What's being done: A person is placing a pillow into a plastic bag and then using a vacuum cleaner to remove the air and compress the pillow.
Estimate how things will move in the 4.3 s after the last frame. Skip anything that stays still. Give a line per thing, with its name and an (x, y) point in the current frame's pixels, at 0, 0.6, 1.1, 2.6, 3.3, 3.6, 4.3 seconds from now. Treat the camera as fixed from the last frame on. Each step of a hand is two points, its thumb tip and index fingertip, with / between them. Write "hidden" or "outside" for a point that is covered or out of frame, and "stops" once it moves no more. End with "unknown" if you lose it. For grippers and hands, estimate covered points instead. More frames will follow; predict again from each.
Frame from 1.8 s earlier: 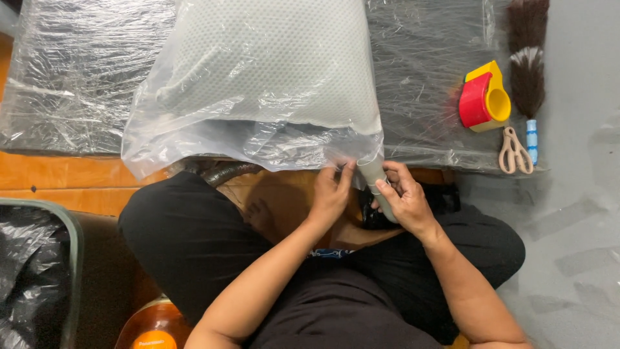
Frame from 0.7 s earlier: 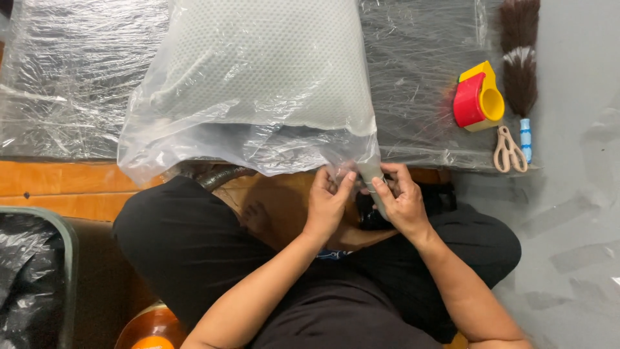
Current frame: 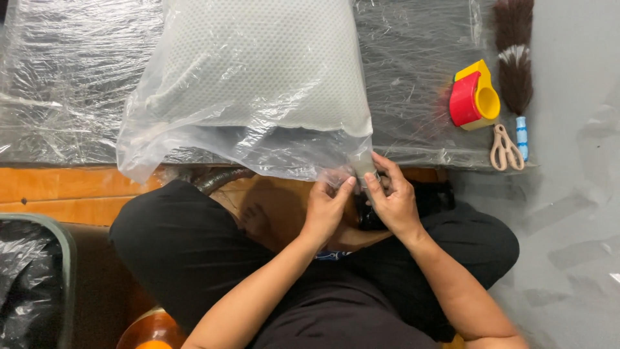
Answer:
white pillow in clear plastic bag: (260, 60) (256, 57) (258, 59) (267, 44) stops
left hand: (355, 180)/(350, 180) (352, 178)/(343, 177) (375, 205)/(374, 198) (368, 197)/(358, 188) (362, 187)/(343, 167) (356, 174)/(354, 164) (356, 166)/(360, 177)
right hand: (370, 174)/(374, 154) (364, 170)/(368, 156) (365, 168)/(370, 165) (367, 160)/(364, 168) (365, 164)/(368, 173) (362, 165)/(366, 175) (361, 133)/(334, 155)

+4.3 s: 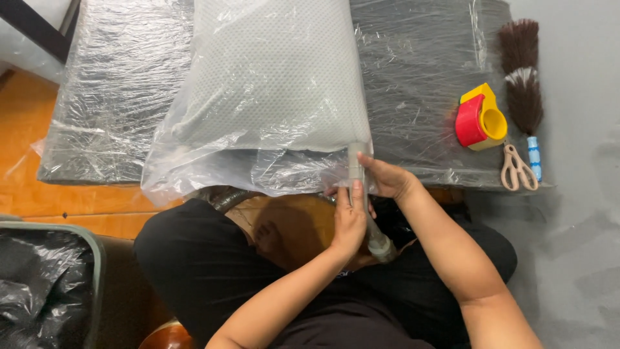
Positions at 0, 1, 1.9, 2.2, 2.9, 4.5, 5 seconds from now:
white pillow in clear plastic bag: (271, 76) (282, 59) (277, 56) (261, 79) (252, 121) (303, 59) (306, 48)
gray vacuum hose nozzle: (358, 196) (357, 189) (358, 187) (350, 191) (351, 180) (369, 185) (365, 186)
left hand: (356, 182)/(362, 193) (366, 205)/(341, 201) (251, 286)/(259, 283) (185, 318)/(194, 315) outside (183, 344)/outside (311, 37)/(279, 16)
right hand: (361, 151)/(336, 172) (344, 162)/(343, 171) (344, 158)/(343, 161) (335, 158)/(335, 157) (327, 141)/(331, 143) (348, 166)/(354, 170) (345, 170)/(349, 172)

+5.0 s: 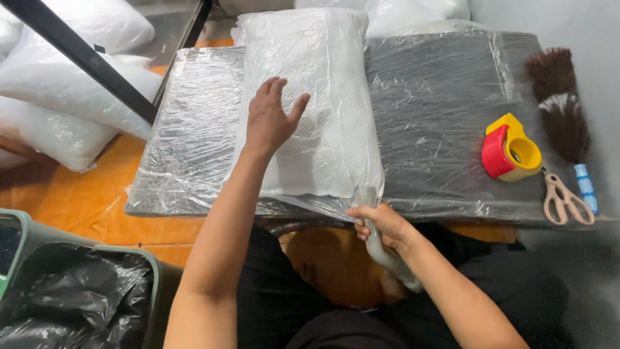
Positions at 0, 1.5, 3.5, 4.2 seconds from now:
white pillow in clear plastic bag: (308, 105) (310, 91) (306, 105) (305, 102)
left hand: (307, 97)/(282, 82) (337, 42)/(317, 26) unknown

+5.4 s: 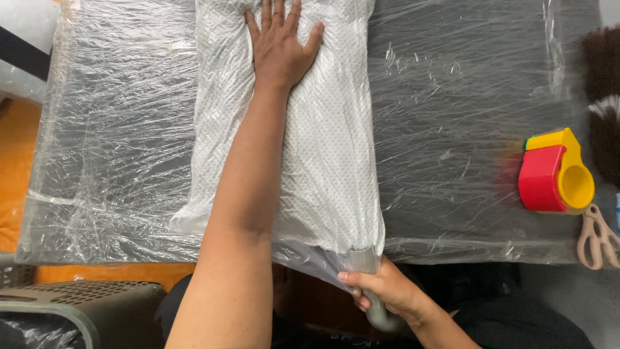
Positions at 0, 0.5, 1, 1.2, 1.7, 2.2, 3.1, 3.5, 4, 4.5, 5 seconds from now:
white pillow in clear plastic bag: (285, 111) (285, 114) (294, 109) (293, 109) (290, 109) (301, 116) (362, 125) (350, 121) (347, 114) (347, 117) (344, 123)
gray vacuum hose nozzle: (369, 291) (373, 291) (385, 298) (381, 299) (381, 290) (379, 294) (437, 308) (422, 298) (416, 298) stops
left hand: (320, 26)/outside (318, 25)/outside (325, 22)/outside (380, 12)/outside (383, 20)/outside (238, 13)/(212, 52) (306, 32)/(266, 27) (343, 22)/outside (344, 23)/outside (342, 21)/outside (343, 20)/outside
right hand: (344, 279)/(343, 271) (345, 279)/(347, 274) (359, 288)/(350, 265) (356, 285)/(349, 274) (357, 281)/(346, 259) (352, 283)/(352, 277) (412, 296)/(413, 294) (399, 295)/(389, 283) (394, 295)/(387, 286) (394, 295)/(382, 263) (393, 294)/(384, 280)

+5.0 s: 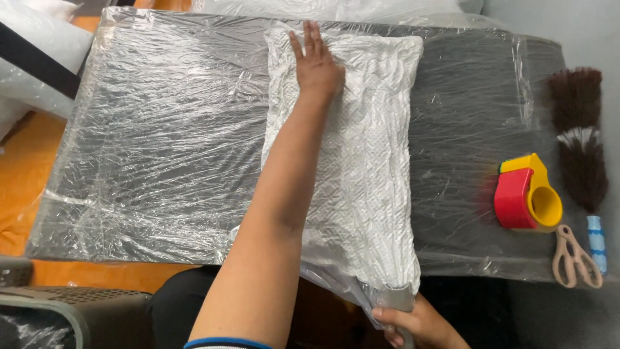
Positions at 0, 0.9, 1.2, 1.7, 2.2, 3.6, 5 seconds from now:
white pillow in clear plastic bag: (339, 150) (337, 141) (336, 141) stops
gray vacuum hose nozzle: (398, 320) (387, 305) (391, 308) (390, 317) (384, 317) stops
left hand: (342, 62)/(332, 33) (418, 78)/(400, 61) (410, 76)/(401, 44) (401, 188)/(388, 134) (399, 184)/(384, 134) (399, 180)/(384, 136) (396, 179)/(384, 137)
right hand: (378, 315)/(371, 302) (371, 309)/(364, 295) (373, 302)/(366, 282) (368, 303)/(365, 291) (364, 301)/(366, 297) (361, 301)/(364, 299) (360, 300)/(361, 295)

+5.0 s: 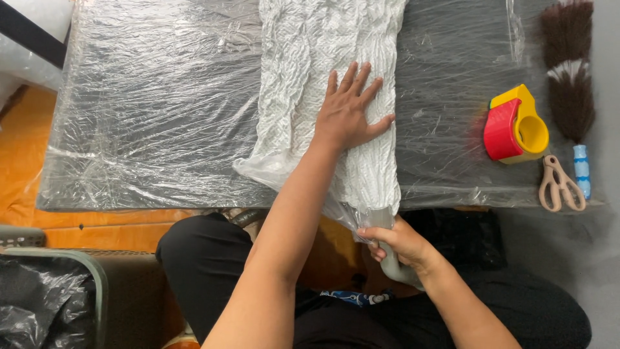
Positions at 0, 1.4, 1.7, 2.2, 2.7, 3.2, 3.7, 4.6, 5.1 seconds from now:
left hand: (391, 116)/(378, 78) (391, 116)/(377, 78) (391, 116)/(377, 79) (391, 116)/(377, 79) (391, 116)/(377, 79) (390, 116)/(377, 80) (390, 116)/(377, 80) (345, 74)/(323, 34) (312, 61)/(277, 43)

